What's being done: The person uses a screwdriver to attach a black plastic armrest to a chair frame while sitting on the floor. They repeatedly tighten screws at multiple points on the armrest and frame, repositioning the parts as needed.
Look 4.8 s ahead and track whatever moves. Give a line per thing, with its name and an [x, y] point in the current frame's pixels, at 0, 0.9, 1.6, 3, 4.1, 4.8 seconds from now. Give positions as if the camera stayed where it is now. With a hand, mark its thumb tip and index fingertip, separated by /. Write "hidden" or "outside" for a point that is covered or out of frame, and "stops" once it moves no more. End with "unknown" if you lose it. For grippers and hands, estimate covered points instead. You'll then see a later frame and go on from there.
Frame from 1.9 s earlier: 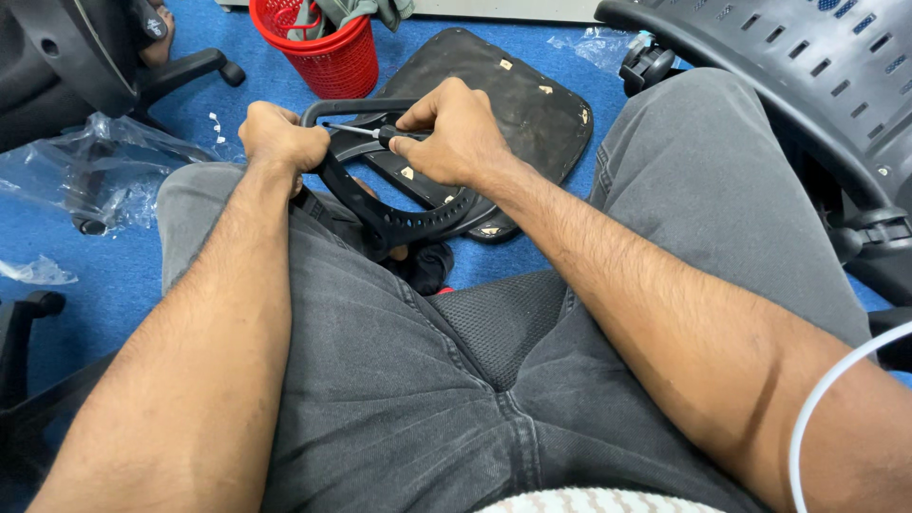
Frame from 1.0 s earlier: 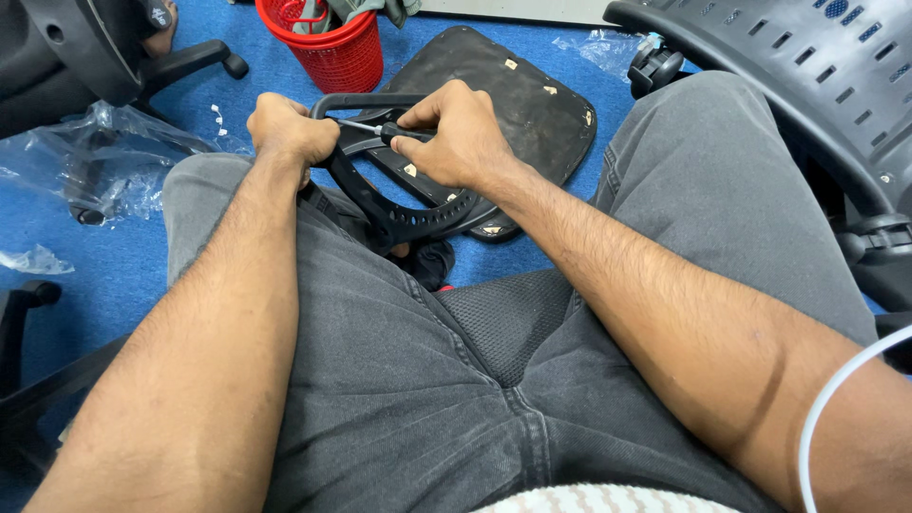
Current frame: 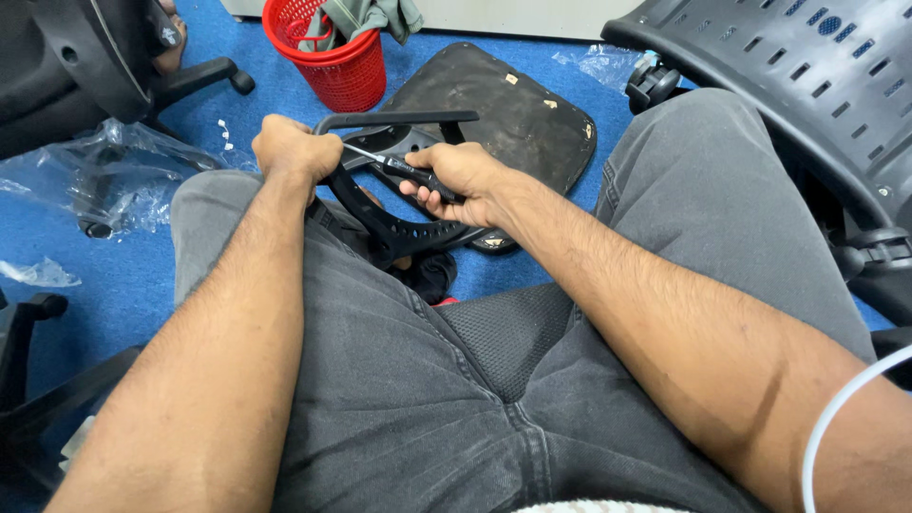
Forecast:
black-handled screwdriver: [399, 168] [392, 163] [404, 135] [408, 119] [433, 134] [425, 146]
left hand: [326, 148]/[312, 144] [331, 149]/[313, 146] [345, 139]/[323, 142] [354, 143]/[325, 136] [354, 148]/[333, 136] [358, 149]/[348, 128]
right hand: [409, 158]/[406, 174] [399, 157]/[399, 175] [412, 143]/[415, 126] [429, 103]/[445, 107] [456, 106]/[457, 134] [430, 141]/[433, 165]

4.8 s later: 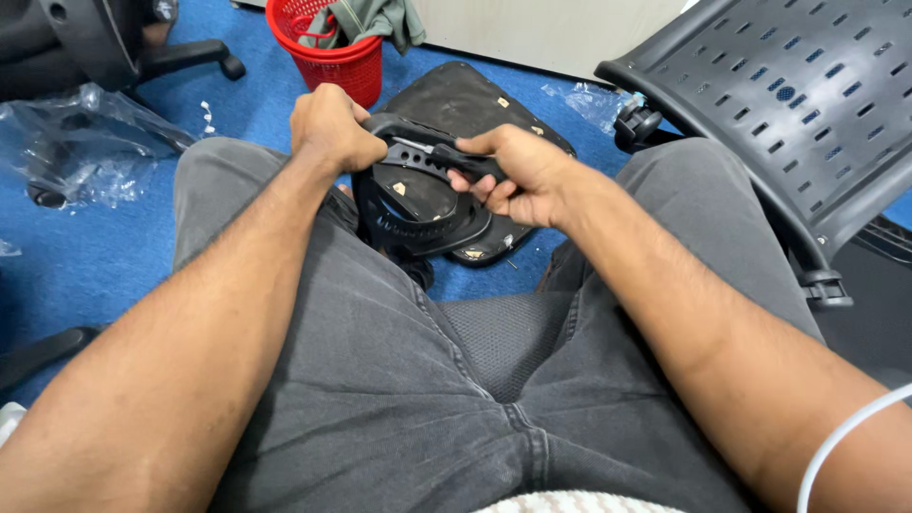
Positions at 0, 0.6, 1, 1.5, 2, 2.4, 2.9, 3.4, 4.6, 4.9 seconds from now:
black-handled screwdriver: [446, 155] [428, 164] [428, 166] [427, 176] [437, 178] [436, 147] [441, 164] [429, 152] [434, 176] [425, 155]
black plastic armrest: [413, 188] [411, 194] [410, 194] [409, 194] [402, 196] [407, 191] [402, 193] [403, 191] [398, 189] [394, 187]
left hand: [374, 150]/[365, 129] [380, 155]/[352, 140] [374, 152]/[336, 138] [368, 152]/[343, 141] [369, 160]/[346, 139] [371, 154]/[341, 133] [372, 153]/[343, 138] [365, 150]/[332, 125] stops
right hand: [452, 151]/[451, 175] [440, 172]/[450, 178] [446, 180]/[454, 182] [430, 174]/[442, 189] [444, 170]/[446, 187] [451, 159]/[458, 139] [451, 168]/[455, 180] [444, 172]/[441, 148] [435, 170]/[440, 192] [432, 159]/[443, 150]

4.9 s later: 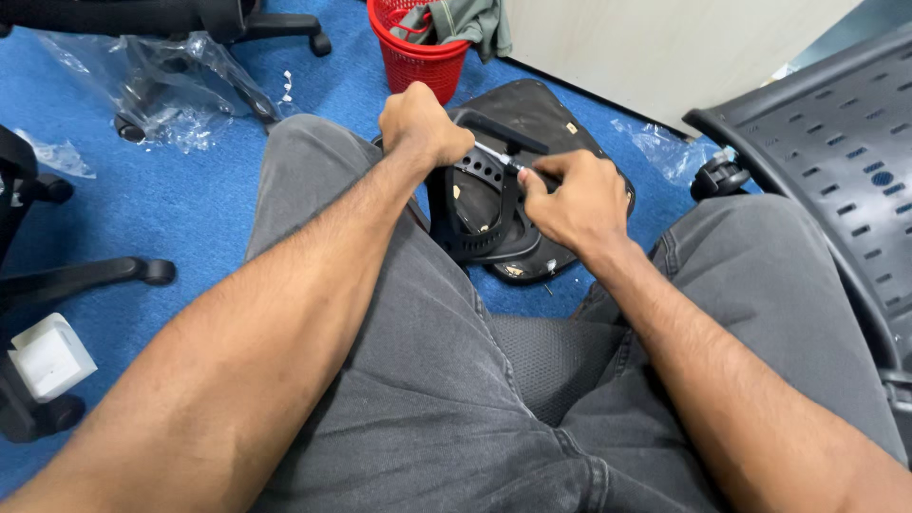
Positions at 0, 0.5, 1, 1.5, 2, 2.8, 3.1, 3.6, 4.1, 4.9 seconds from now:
black-handled screwdriver: [517, 167] [517, 162] [519, 183] [518, 187] [513, 180] [514, 189] [510, 176] [508, 184] [509, 173] [500, 172]
left hand: [456, 141]/[430, 120] [456, 139]/[425, 113] [456, 147]/[427, 124] [451, 157]/[431, 143] [445, 155]/[434, 137] [444, 154]/[431, 134] [448, 152]/[419, 127] [441, 156]/[430, 142] [445, 153]/[422, 132] [442, 150]/[422, 136]
right hand: [524, 173]/[535, 166] [530, 177]/[535, 167] [526, 179]/[523, 197] [522, 185]/[521, 207] [521, 180]/[528, 200] [522, 185]/[517, 206] [515, 187]/[526, 185] [519, 187]/[521, 199] [516, 180]/[517, 189] [512, 178]/[514, 187]

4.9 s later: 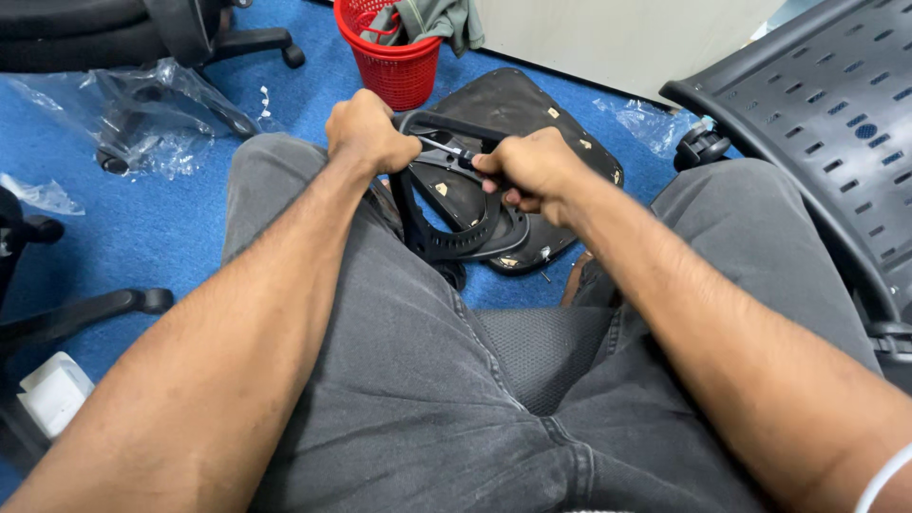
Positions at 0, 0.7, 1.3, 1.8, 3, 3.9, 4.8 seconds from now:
black-handled screwdriver: [469, 158] [466, 159] [474, 175] [504, 241] [532, 191] [554, 131] [522, 234]
black plastic armrest: [445, 188] [450, 188] [450, 190] [446, 198] [464, 143] [495, 127] [543, 159]
black plastic armrest: [452, 195] [452, 195] [452, 195] [452, 195] [452, 195] [452, 195] [449, 169]
left hand: [409, 143]/[387, 131] [404, 146]/[385, 125] [409, 152]/[389, 132] [408, 158]/[391, 129] [461, 135]/[443, 147] [521, 148]/[514, 163] [467, 214]/[454, 236]
right hand: [481, 163]/[485, 171] [478, 160]/[490, 169] [478, 171]/[475, 195] [487, 238]/[541, 225] [511, 154]/[509, 196] [535, 146]/[541, 151] [506, 229]/[509, 250]

